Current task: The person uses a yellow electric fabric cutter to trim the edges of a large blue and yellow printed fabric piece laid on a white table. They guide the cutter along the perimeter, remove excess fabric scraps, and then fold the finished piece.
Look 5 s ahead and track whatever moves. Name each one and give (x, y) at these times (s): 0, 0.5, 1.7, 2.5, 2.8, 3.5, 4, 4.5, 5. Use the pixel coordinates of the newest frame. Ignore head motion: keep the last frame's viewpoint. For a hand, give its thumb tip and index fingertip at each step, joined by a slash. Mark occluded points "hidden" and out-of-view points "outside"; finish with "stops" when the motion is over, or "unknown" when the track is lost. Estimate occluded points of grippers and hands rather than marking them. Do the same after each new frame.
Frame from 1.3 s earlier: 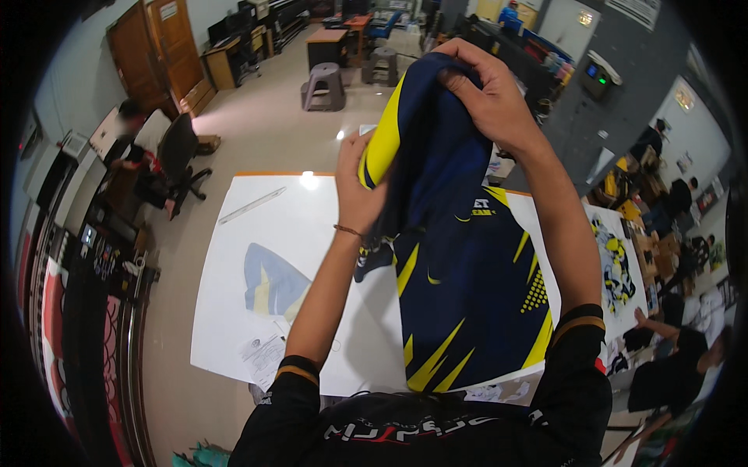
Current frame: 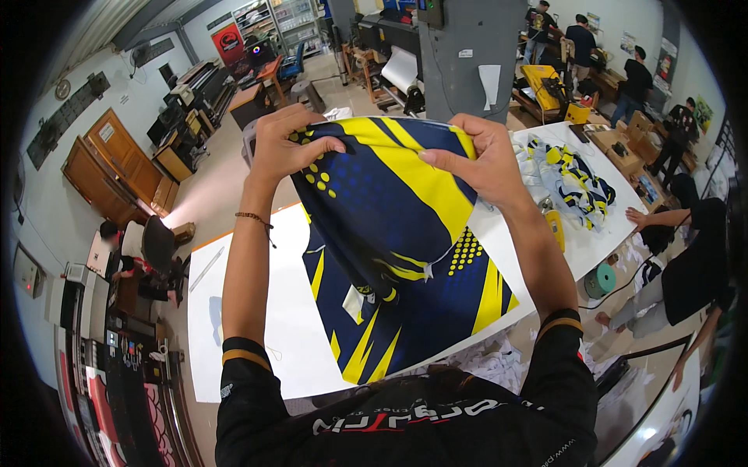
navy and yellow printed jersey panel: (386, 198) (401, 185) (366, 186) (401, 272) (400, 276) (400, 279) (403, 287) (394, 271) (391, 259)
left hand: (342, 142)/(324, 122) (423, 211)/(391, 189) (219, 266)/(211, 251) (341, 359)/(337, 357) (349, 371)/(342, 367) (346, 371)/(342, 367) (306, 310)/(305, 305) (379, 339)/(368, 321) (323, 322)/(327, 311)
right hand: (419, 161)/(420, 142) (375, 81)/(376, 84) (540, 118)/(535, 109) (507, 281)/(512, 282) (508, 285)/(515, 284) (522, 296)/(527, 298) (511, 235)/(508, 232) (468, 303)/(462, 282) (502, 257)/(494, 249)

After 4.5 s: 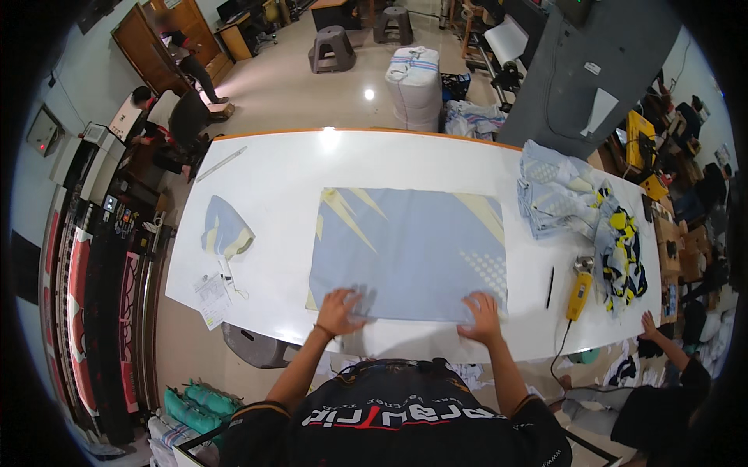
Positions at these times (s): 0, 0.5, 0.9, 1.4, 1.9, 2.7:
navy and yellow printed jersey panel: (409, 253) (411, 245) (391, 300) (397, 286) (379, 290) (373, 204)
left hand: (361, 314)/(359, 293) (313, 275)/(322, 267) (242, 228)/(253, 218) (365, 261)/(366, 261) (393, 309)/(390, 302) (330, 276)/(335, 269)
right hand: (462, 322)/(468, 299) (518, 300)/(516, 288) (569, 293)/(570, 278) (438, 283)/(448, 277) (412, 240)/(422, 228) (439, 288)/(444, 285)

